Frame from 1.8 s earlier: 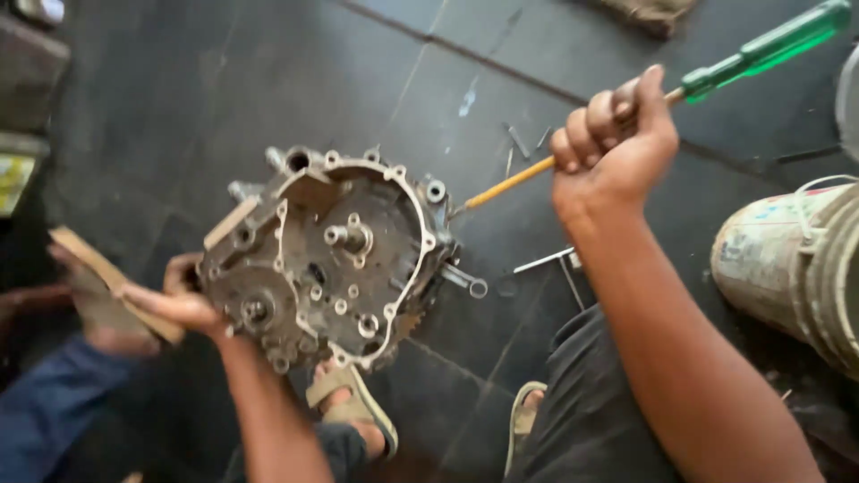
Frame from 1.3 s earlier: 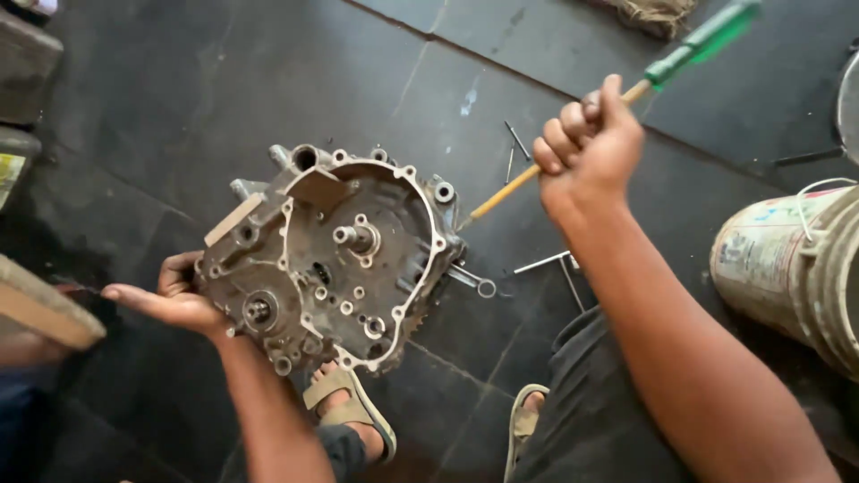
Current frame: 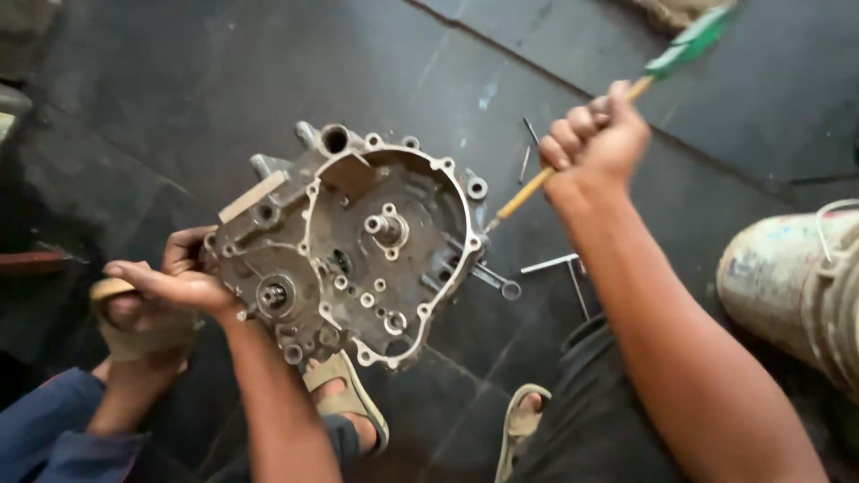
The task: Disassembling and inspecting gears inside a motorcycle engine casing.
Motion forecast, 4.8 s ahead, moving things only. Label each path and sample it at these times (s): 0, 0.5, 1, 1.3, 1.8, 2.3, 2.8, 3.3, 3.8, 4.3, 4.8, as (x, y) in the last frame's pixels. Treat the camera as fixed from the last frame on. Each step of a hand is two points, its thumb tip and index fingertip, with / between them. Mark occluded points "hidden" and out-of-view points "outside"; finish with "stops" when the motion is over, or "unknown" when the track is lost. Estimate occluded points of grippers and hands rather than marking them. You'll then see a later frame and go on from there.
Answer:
long screwdriver with green handle and yellow shaft: (600, 126) (586, 138) (585, 113) (588, 114) (582, 110) (666, 110) (572, 82) (550, 70) (541, 63) (537, 78) (570, 63)
grey crankcase half with round housing: (352, 247) (353, 248) (350, 243) (355, 238) (350, 238) (356, 245) (348, 254) (354, 257) (365, 253) (370, 252) (384, 246)
crankcase half with gears and crankshaft: (369, 260) (373, 261) (370, 256) (375, 251) (371, 250) (375, 258) (366, 266) (370, 268) (382, 266) (387, 265) (398, 260)
left hand: (115, 271)/(203, 242) (122, 269)/(207, 244) (107, 279)/(198, 246) (120, 274)/(202, 236) (104, 272)/(198, 238) (124, 273)/(205, 239) (126, 277)/(208, 245) (133, 276)/(212, 248) (140, 271)/(225, 246) (141, 269)/(225, 246) (164, 238)/(236, 229)
right hand: (623, 69)/(604, 117) (631, 67)/(601, 109) (634, 61)/(612, 103) (634, 60)/(607, 106) (635, 70)/(608, 116) (733, 53)/(692, 91) (623, 29)/(594, 53) (563, 31)/(541, 71) (559, 32)/(542, 71) (548, 28)/(537, 64) (591, 6)/(590, 40)

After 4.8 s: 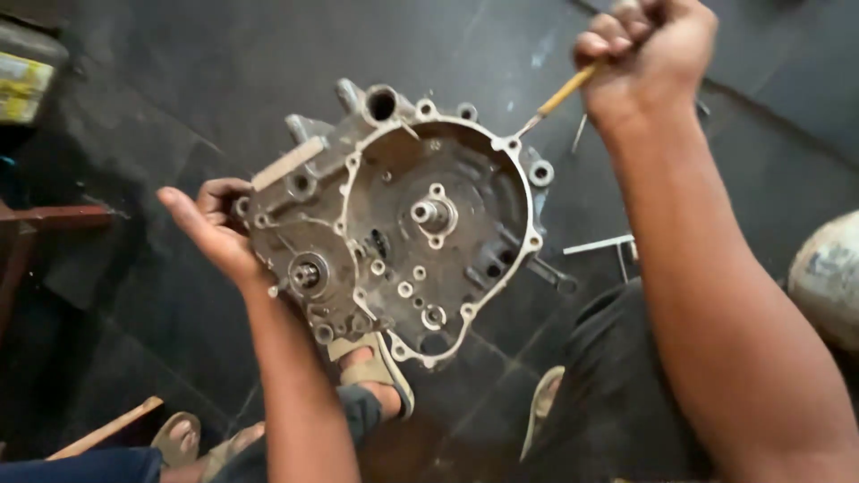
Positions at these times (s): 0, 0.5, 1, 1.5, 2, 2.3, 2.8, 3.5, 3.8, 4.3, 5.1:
long screwdriver with green handle and yellow shaft: (631, 38) (584, 100) (595, 210) stops
grey crankcase half with round housing: (396, 225) (369, 220) (374, 222) (387, 190) (359, 252) (345, 251) (253, 283) (237, 296) (219, 299) (228, 307) (244, 313)
crankcase half with gears and crankshaft: (409, 241) (387, 234) (393, 238) (399, 213) (369, 280) (356, 282) (276, 313) (259, 326) (244, 331) (243, 333) (255, 338)
round-headed mallet: hidden hidden hidden hidden hidden hidden (218, 356) (227, 330) (184, 359) (283, 316) (377, 280)
left hand: (160, 202)/(239, 197) (182, 231)/(218, 198) (185, 223)/(214, 195) (167, 206)/(225, 176) (263, 343)/(176, 216) (271, 325)/(166, 213) (200, 321)/(149, 224) (191, 311)/(133, 233) (169, 329)/(123, 239) (174, 335)/(116, 248) (170, 338)/(128, 251)
right hand: outside/(656, 12) (583, 112)/(580, 123) (636, 161)/(629, 149) (724, 272)/(741, 268) (767, 238)/(793, 234) outside (225, 399)/(197, 322) (221, 356)/(215, 305) (173, 374)/(158, 315) (287, 368)/(296, 311) (359, 323)/(381, 259)

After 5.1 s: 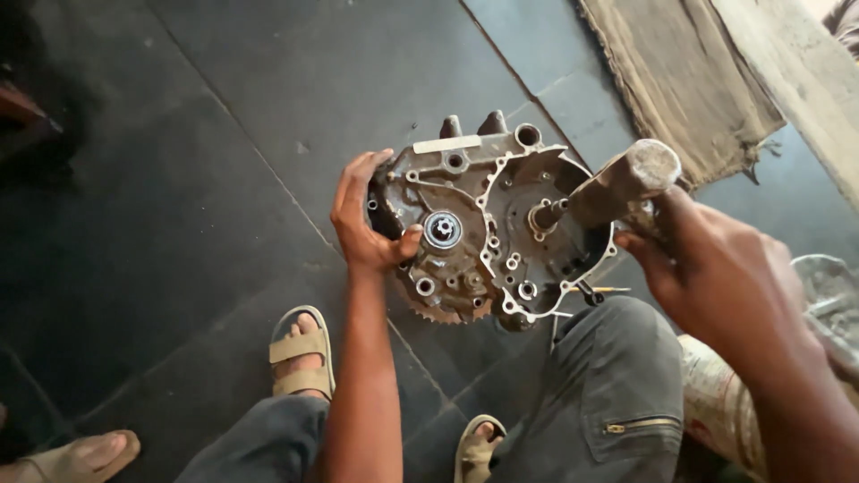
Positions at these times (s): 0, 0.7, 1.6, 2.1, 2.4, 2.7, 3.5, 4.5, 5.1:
grey crankcase half with round housing: (486, 225) (516, 233) (498, 234) (500, 226) (517, 221) (516, 217) (511, 217) (507, 222) (511, 227)
crankcase half with gears and crankshaft: (479, 247) (514, 251) (496, 252) (497, 244) (514, 236) (513, 231) (506, 232) (505, 238) (504, 242)
round-headed mallet: (655, 212) (639, 325) hidden hidden hidden hidden hidden hidden hidden
left hand: (425, 221)/(383, 154) (443, 236)/(402, 160) (424, 227)/(393, 161) (428, 221)/(396, 155) (439, 218)/(406, 153) (443, 215)/(414, 143) (381, 193)/(391, 139) (369, 173)/(390, 158) (440, 213)/(413, 148)
right hand: (619, 237)/(648, 207) (631, 327)/(648, 321) (566, 319)/(584, 318) (642, 211)/(599, 178) (626, 215)/(613, 196) (621, 225)/(622, 206) (630, 203)/(614, 183) (632, 225)/(610, 187) (618, 213)/(600, 180)

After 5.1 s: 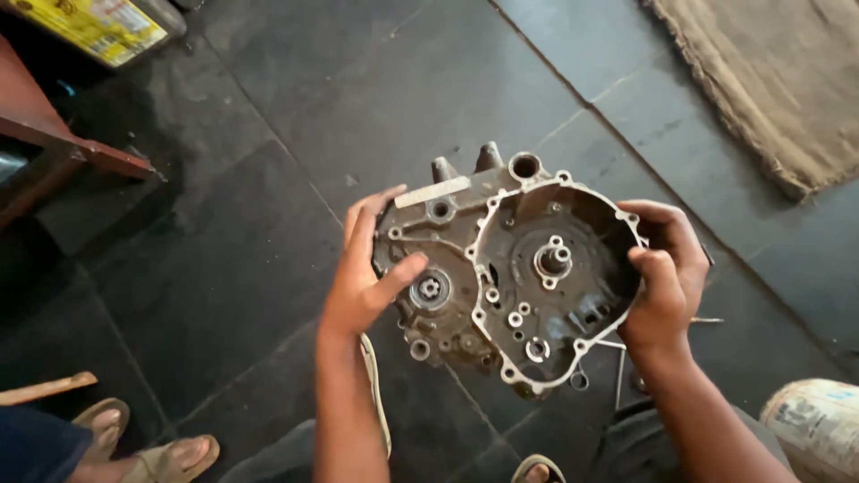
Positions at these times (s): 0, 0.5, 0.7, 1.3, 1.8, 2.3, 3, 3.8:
grey crankcase half with round housing: (507, 271) (510, 272) (514, 267) (519, 268) (521, 263) stops
left hand: (422, 261)/(398, 193) (427, 288)/(399, 174) (440, 278)/(372, 176) (430, 281)/(397, 224) (433, 278)/(401, 225) (434, 275)/(399, 225) (434, 276)/(398, 222) (430, 274)/(393, 230)
right hand: (643, 249)/(624, 207) (630, 251)/(623, 208) (632, 248)/(624, 209) (632, 255)/(634, 208) (637, 263)/(623, 224) (644, 257)/(629, 224) (647, 250)/(641, 209) (659, 253)/(656, 211)

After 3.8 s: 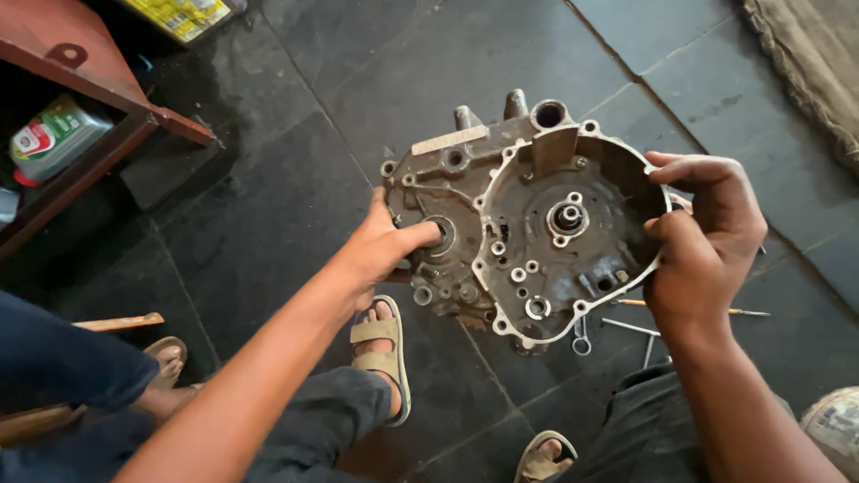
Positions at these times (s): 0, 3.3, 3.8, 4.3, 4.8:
grey crankcase half with round housing: (529, 225) (708, 213) (701, 217) (708, 232) (708, 232)
crankcase half with gears and crankshaft: (515, 252) (480, 213) (479, 211) (481, 220) (481, 220)
left hand: (437, 230)/(410, 189) (436, 239)/(423, 224) stops
right hand: (665, 225)/(666, 180) (752, 271)/(731, 277) (758, 265)/(738, 272) (792, 257)/(799, 257) (785, 262)/(790, 256)

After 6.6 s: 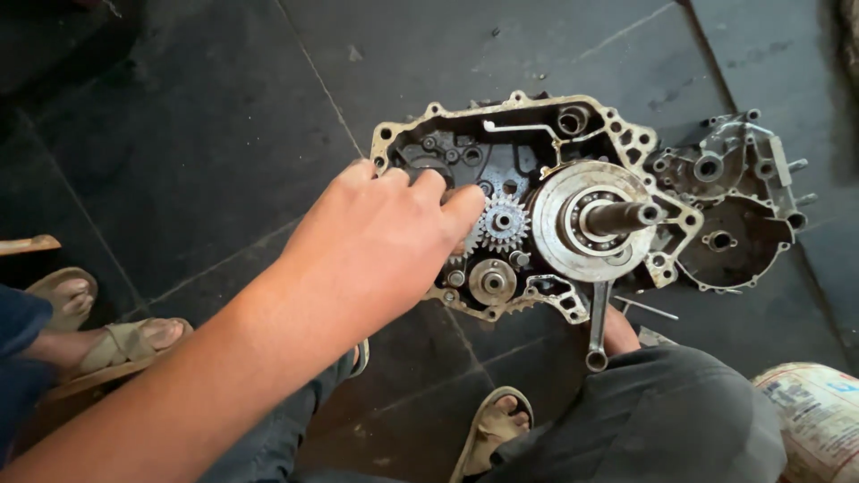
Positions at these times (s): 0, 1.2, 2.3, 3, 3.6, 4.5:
crankcase half with gears and crankshaft: (529, 208) (515, 227) stops
dark flat metal washer: hidden (750, 227) (628, 214) (603, 215) (595, 219) (590, 226)
left hand: (440, 233)/(440, 218) (460, 245)/(444, 217) (448, 236)/(433, 208) stops
right hand: (586, 309)/(576, 300) (831, 226)/outside (673, 249)/(674, 174) (637, 239)/(633, 180) (624, 244)/(628, 187) (587, 272)/(609, 180)

